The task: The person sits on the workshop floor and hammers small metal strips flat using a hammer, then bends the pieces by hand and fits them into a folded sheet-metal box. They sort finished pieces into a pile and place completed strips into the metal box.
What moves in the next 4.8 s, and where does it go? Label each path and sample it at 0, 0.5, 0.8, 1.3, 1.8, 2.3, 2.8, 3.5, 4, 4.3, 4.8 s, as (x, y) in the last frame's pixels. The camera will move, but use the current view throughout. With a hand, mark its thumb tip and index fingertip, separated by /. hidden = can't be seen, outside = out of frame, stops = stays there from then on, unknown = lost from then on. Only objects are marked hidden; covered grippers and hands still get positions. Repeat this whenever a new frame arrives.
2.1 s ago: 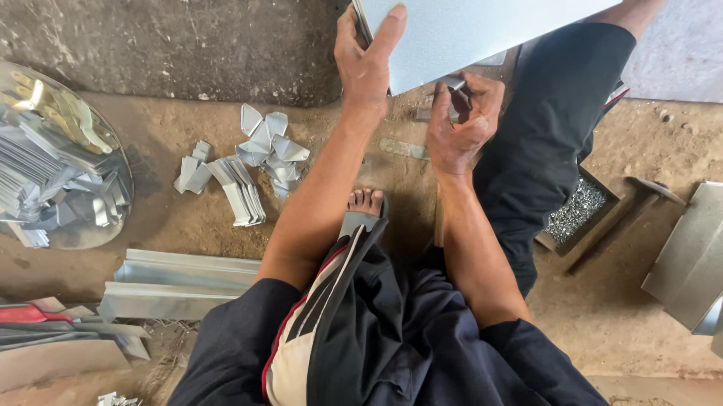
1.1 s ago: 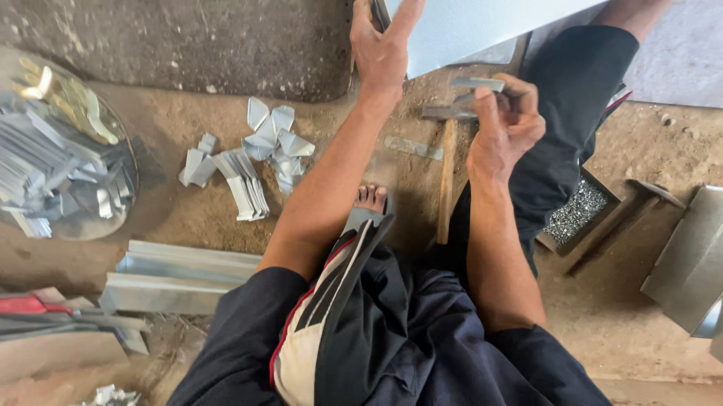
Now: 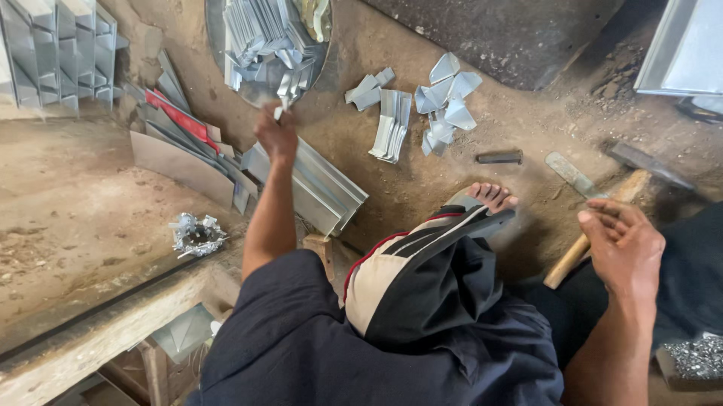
square sheet-metal box: (689, 47) (689, 47) (689, 47) (689, 47) (689, 47) (689, 47) (689, 47) (689, 47) (689, 47) outside outside
small folded metal strip: (280, 111) (359, 93) hidden hidden hidden hidden hidden hidden hidden hidden hidden
small folded metal strip: hidden hidden hidden (495, 112) (558, 150) (552, 162) (582, 145) (588, 127) (584, 185) (644, 148) (689, 120)
small folded metal strip: hidden hidden hidden hidden hidden hidden (524, 125) (528, 132) (579, 123) stops
left hand: (287, 107)/(280, 100) (366, 90)/(360, 78) (371, 93)/(365, 83) (487, 111)/(487, 103) (553, 155)/(539, 139) (548, 175)/(569, 159) (541, 139)/(569, 123) (533, 141)/(554, 134) (596, 157)/(627, 128) outside (673, 15)/outside
right hand: (584, 215)/(594, 204) (588, 216)/(595, 207) (588, 214)/(595, 207) (556, 179)/(564, 162) (562, 166)/(558, 160) (571, 167)/(551, 171) (586, 152)/(601, 138) (591, 155)/(596, 139) (578, 196)/(586, 185) (627, 151)/(648, 135) (671, 128)/(709, 133)

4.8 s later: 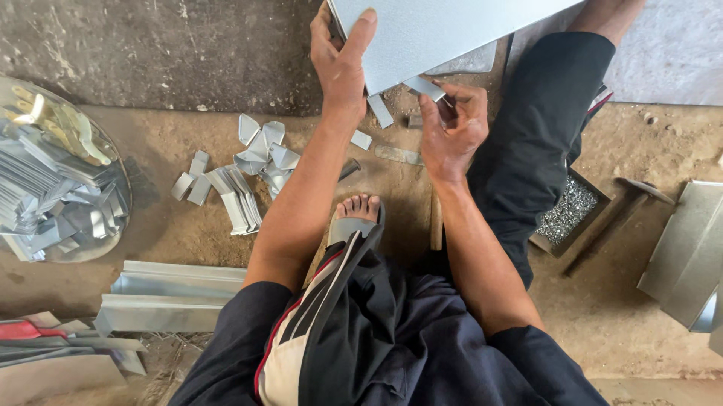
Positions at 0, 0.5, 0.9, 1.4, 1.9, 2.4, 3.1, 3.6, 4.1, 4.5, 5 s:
square sheet-metal box: (441, 32) (436, 32) (440, 30) (423, 36) (478, 17) (443, 35) (475, 26) (488, 23) (487, 26) (490, 22) (476, 29)
hammer with dark wooden handle: (618, 218) (618, 218) (618, 218) (618, 218) (618, 218) (614, 217) (489, 144) (465, 119) (469, 123) (468, 111) (533, 109)
hammer with light wooden handle: (436, 201) (436, 201) (436, 201) (436, 201) (444, 160) (435, 168) stops
small folded metal strip: (425, 88) (422, 79) (416, 84) (415, 91) (448, 72) stops
left hand: (367, 22)/outside (364, 21)/outside (364, 26)/outside (367, 28)/(343, 0) (426, 27)/outside (424, 97)/(438, 84) (422, 90)/(437, 76) (426, 91)/(431, 78) stops
right hand: (422, 97)/(443, 89) (400, 101)/(436, 76) (402, 88)/(409, 84) (423, 99)/(423, 114) (422, 165)/(440, 166) (586, 233)/(601, 237) (473, 169)/(458, 187) (457, 131)/(444, 151) (456, 133)/(445, 151) (458, 128)/(449, 151) (523, 135)/(487, 157)

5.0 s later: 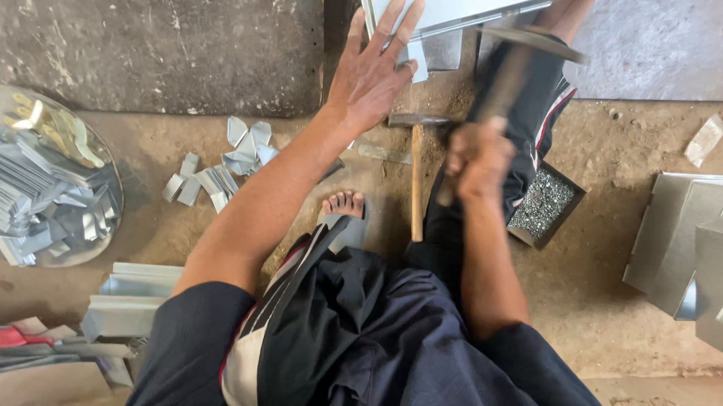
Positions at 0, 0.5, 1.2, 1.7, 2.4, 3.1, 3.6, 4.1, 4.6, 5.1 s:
square sheet-metal box: (446, 14) (425, 22) (429, 18) (425, 2) (418, 4) (421, 3) (414, 13) (412, 21) (416, 14) outside
hammer with dark wooden handle: (506, 85) (577, 129) (569, 133) stops
hammer with light wooden handle: (417, 166) (417, 166) (417, 166) (417, 166) (417, 166) (463, 105) (446, 97) (471, 107) (448, 129) (421, 149)
left hand: (404, 78)/(406, 70) (399, 72)/(422, 50) (408, 86)/(410, 64) (413, 63)/(414, 45) (417, 64)/(417, 51) (394, 56)/(412, 48) (397, 57)/(415, 43) (393, 61)/(415, 44) (393, 62)/(414, 45) (364, 57)/(378, 34)
right hand: (503, 123)/(468, 148) (570, 159)/(572, 155) (543, 204)/(543, 203) (426, 96)/(429, 89) (426, 87)/(434, 72) (456, 138)/(447, 164) (443, 128)/(448, 159) (459, 132)/(448, 152) (447, 154)/(438, 177) (382, 135)/(389, 118)

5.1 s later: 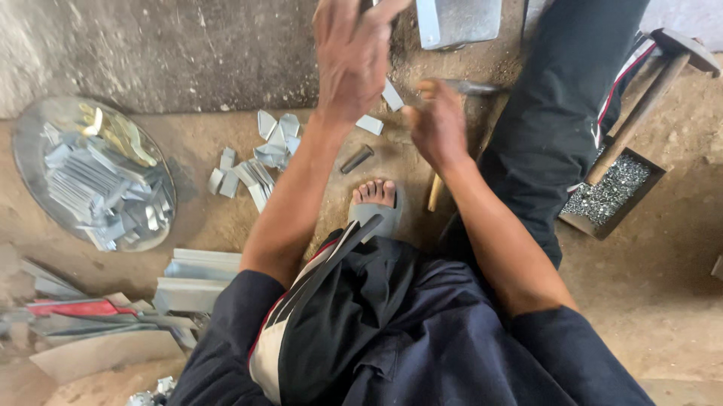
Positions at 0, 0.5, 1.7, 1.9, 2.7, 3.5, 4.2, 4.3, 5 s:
hammer with dark wooden handle: (651, 96) (651, 96) (651, 96) (651, 96) (651, 96) (651, 96) (684, 74) (625, 50) (498, 39)
small folded metal strip: (391, 96) (446, 96) outside outside outside (465, 8) (473, 8) stops
left hand: (380, 31)/(393, 2) outside outside outside outside outside (457, 14)/(470, 16) (465, 17)/(468, 16) (470, 22)/(446, 28)
right hand: (411, 116)/(419, 96) (439, 106)/(446, 95) outside outside outside (482, 7)/(490, 20) (656, 106)/(636, 112) (587, 114)/(563, 123) (494, 81)/(490, 109)

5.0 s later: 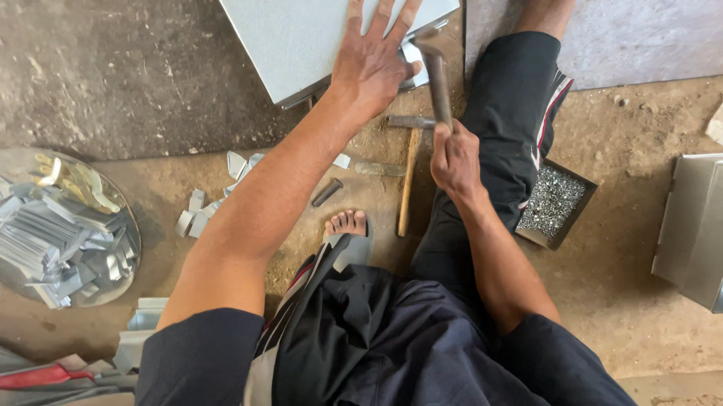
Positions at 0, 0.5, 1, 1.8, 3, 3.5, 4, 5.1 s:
square sheet-metal box: (316, 36) (314, 41) (312, 36) (307, 47) (306, 46) (301, 39) stops
hammer with dark wooden handle: (438, 90) (435, 88) (431, 80) (609, 124) stops
hammer with light wooden handle: (410, 164) (410, 164) (410, 164) (410, 164) (410, 164) (410, 164) (410, 164) (448, 123)
left hand: (415, 75)/(395, 80) (410, 70)/(407, 68) (409, 70)/(405, 70) (403, 59)/(410, 51) (406, 88)/(410, 54) (410, 77)/(398, 57) (411, 75)/(400, 55) (392, 52)/(398, 58)
right hand: (439, 124)/(439, 146) (438, 125)/(439, 149) (440, 121)/(441, 144) (595, 169)/(604, 160) (552, 195)/(551, 190) (423, 93)/(423, 87) (417, 78)/(419, 70) (446, 157)/(441, 177)

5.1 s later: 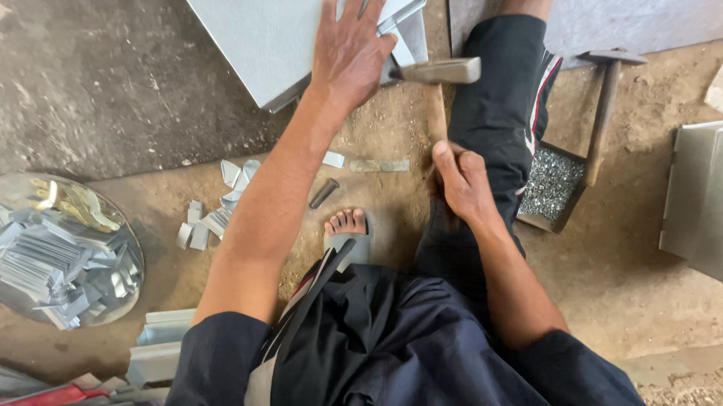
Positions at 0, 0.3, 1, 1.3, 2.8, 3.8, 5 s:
square sheet-metal box: (282, 38) (285, 36) (289, 45) (289, 48) (284, 12) (433, 134) outside
hammer with light wooden handle: (437, 113) (441, 94) (451, 111) (461, 109) (446, 137) hidden (397, 159)
left hand: (376, 45)/(382, 51) (391, 43)/(387, 44) (387, 42)/(383, 45) (384, 45)/(384, 50) (251, 63)/(217, 42) (307, 137)/(307, 104) outside
right hand: (438, 148)/(435, 168) (450, 131)/(451, 159) (448, 136)/(447, 155) (464, 134)/(443, 170) (448, 160)/(438, 189) (473, 193)/(474, 181) (458, 176)/(449, 179)

